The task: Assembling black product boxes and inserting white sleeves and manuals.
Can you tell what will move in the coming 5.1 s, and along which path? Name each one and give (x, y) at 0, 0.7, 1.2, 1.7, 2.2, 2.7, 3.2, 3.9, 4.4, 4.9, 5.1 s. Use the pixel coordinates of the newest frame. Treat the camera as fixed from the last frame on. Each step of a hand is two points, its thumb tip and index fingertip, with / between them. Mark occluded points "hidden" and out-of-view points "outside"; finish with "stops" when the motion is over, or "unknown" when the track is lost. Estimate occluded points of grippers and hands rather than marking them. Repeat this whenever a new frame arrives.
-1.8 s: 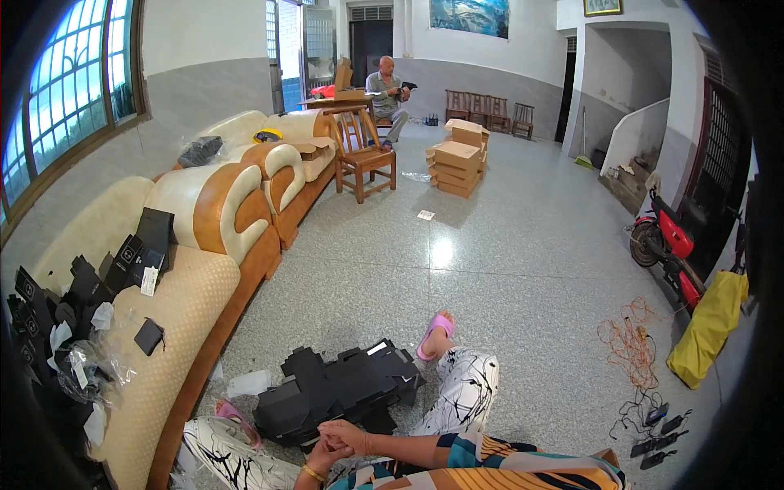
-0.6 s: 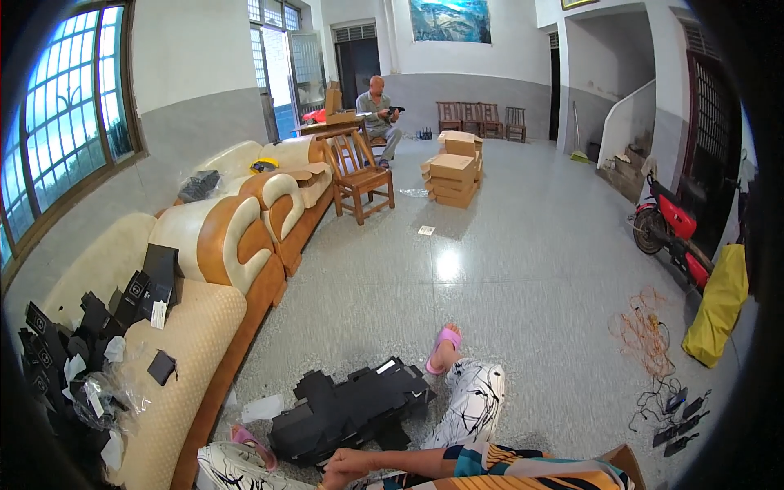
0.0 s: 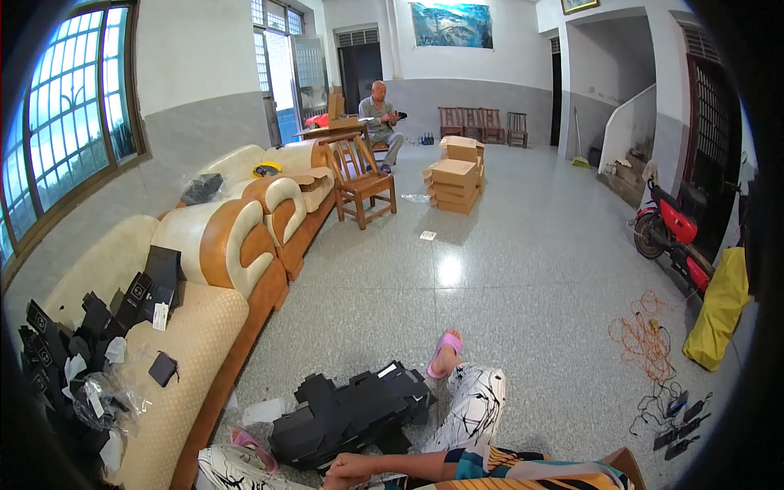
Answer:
black product box with colorful picture inside: hidden hidden hidden hidden hidden hidden outside (133, 461) (276, 433) (337, 434) (338, 440)
left hand: (356, 451)/(350, 441) (357, 457)/(350, 448) (360, 459)/(353, 451) (343, 472)/(338, 469) (159, 484)/(172, 484) unknown
right hand: (328, 473)/(346, 477) (329, 476)/(344, 477) (331, 475)/(339, 476) (323, 466)/(334, 473) (315, 462)/(328, 465) (335, 477)/(346, 478) (334, 485)/(343, 482) (328, 469)/(330, 467) (306, 417)/(319, 382) (370, 424)/(366, 396) (371, 430)/(365, 403)

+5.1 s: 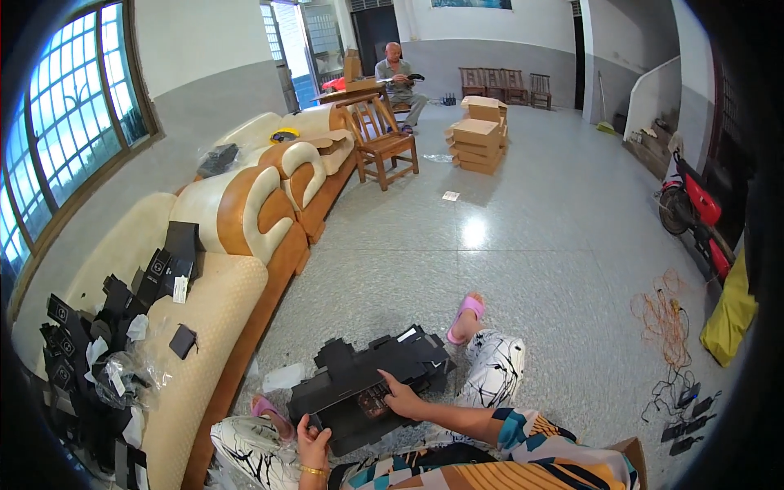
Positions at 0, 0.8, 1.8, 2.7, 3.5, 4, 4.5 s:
black product box with colorful picture inside: (350, 408) (349, 412) (371, 405) (362, 411) (365, 412) (361, 390) (360, 180)
left hand: (330, 431)/(308, 417) (310, 425)/(316, 424) (222, 389)/(226, 390) (225, 425)/(234, 422) (227, 421)/(229, 423) (207, 418)/(204, 415) (335, 461)/(334, 457)
right hand: (386, 397)/(382, 369) (387, 396)/(381, 378) (398, 373)/(395, 380) (390, 378)/(390, 386) (394, 378)/(391, 384) (394, 352)/(394, 357) (415, 154)/(408, 160)

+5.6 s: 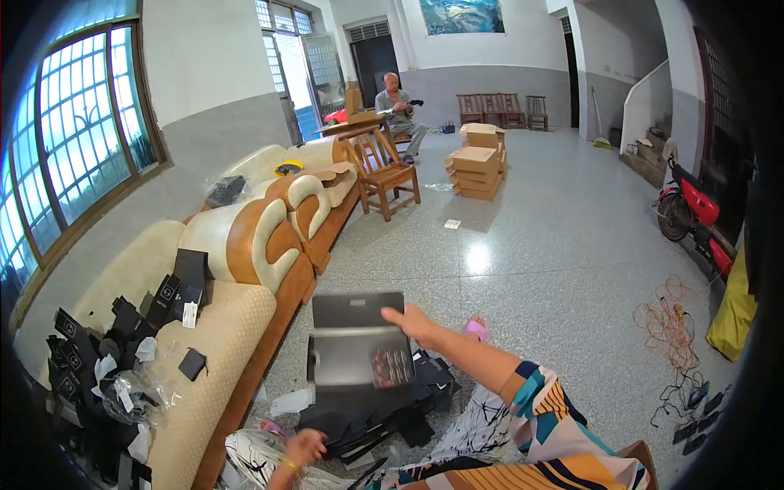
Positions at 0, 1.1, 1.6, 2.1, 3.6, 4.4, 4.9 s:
black product box with colorful picture inside: (359, 347) (364, 414) (372, 408) (373, 411) (367, 411) (391, 140) (353, 333)
left hand: (317, 439)/(323, 439) (326, 418)/(336, 420) (326, 422)/(335, 424) (336, 429)/(336, 429) (334, 435)/(340, 440) (341, 441)/(347, 439) (335, 436)/(343, 433)
right hand: (383, 310)/(380, 314) (389, 376)/(384, 384) (394, 379)/(389, 389) (398, 389)/(396, 395) (402, 396)/(394, 404) (403, 163)/(404, 167) (398, 342)/(404, 349)

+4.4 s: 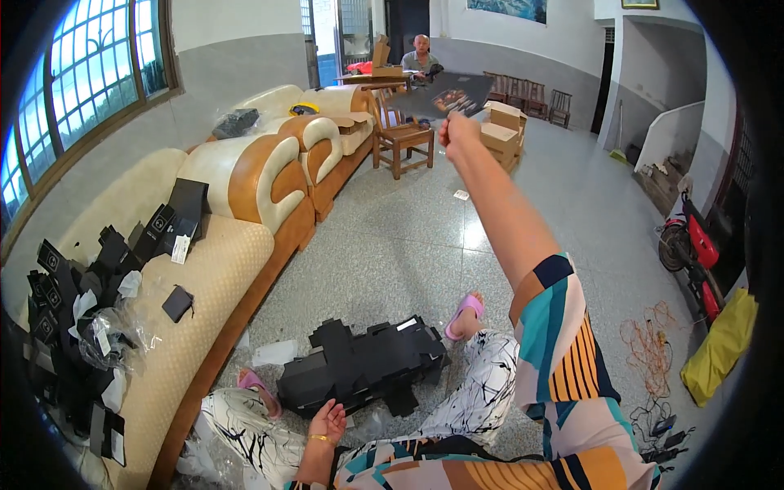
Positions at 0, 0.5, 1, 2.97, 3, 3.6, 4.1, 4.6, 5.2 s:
black product box with colorful picture inside: (439, 96) (360, 290) (352, 374) (400, 361) (401, 361) (399, 369) (400, 367) (402, 359) (404, 348)
left hand: (325, 404)/(332, 402) (321, 398)/(329, 395) (313, 397)/(332, 394) (382, 369)/(369, 354) (385, 368)/(373, 351) unknown
right hand: (447, 121)/(447, 125) (405, 306)/(410, 315) (394, 370)/(401, 373) (430, 356)/(431, 361) (431, 356)/(431, 361) (431, 359)/(438, 358) (417, 376)/(422, 352) (429, 357)/(432, 336) (501, 334)/(500, 334)

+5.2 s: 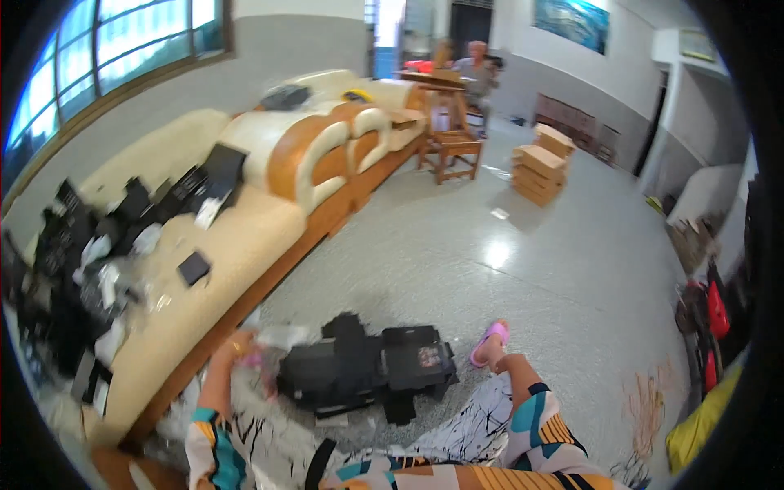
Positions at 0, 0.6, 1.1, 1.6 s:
black product box with white label: (92, 382) (92, 382) (98, 375) (98, 362)
left hand: (264, 350)/(258, 334) (130, 394)/(129, 396) (91, 391)/(85, 384) (89, 376)/(98, 382)
right hand: (512, 362)/(512, 362) (511, 344)/(516, 343) (502, 364)/(504, 358) (469, 374)/(473, 369)

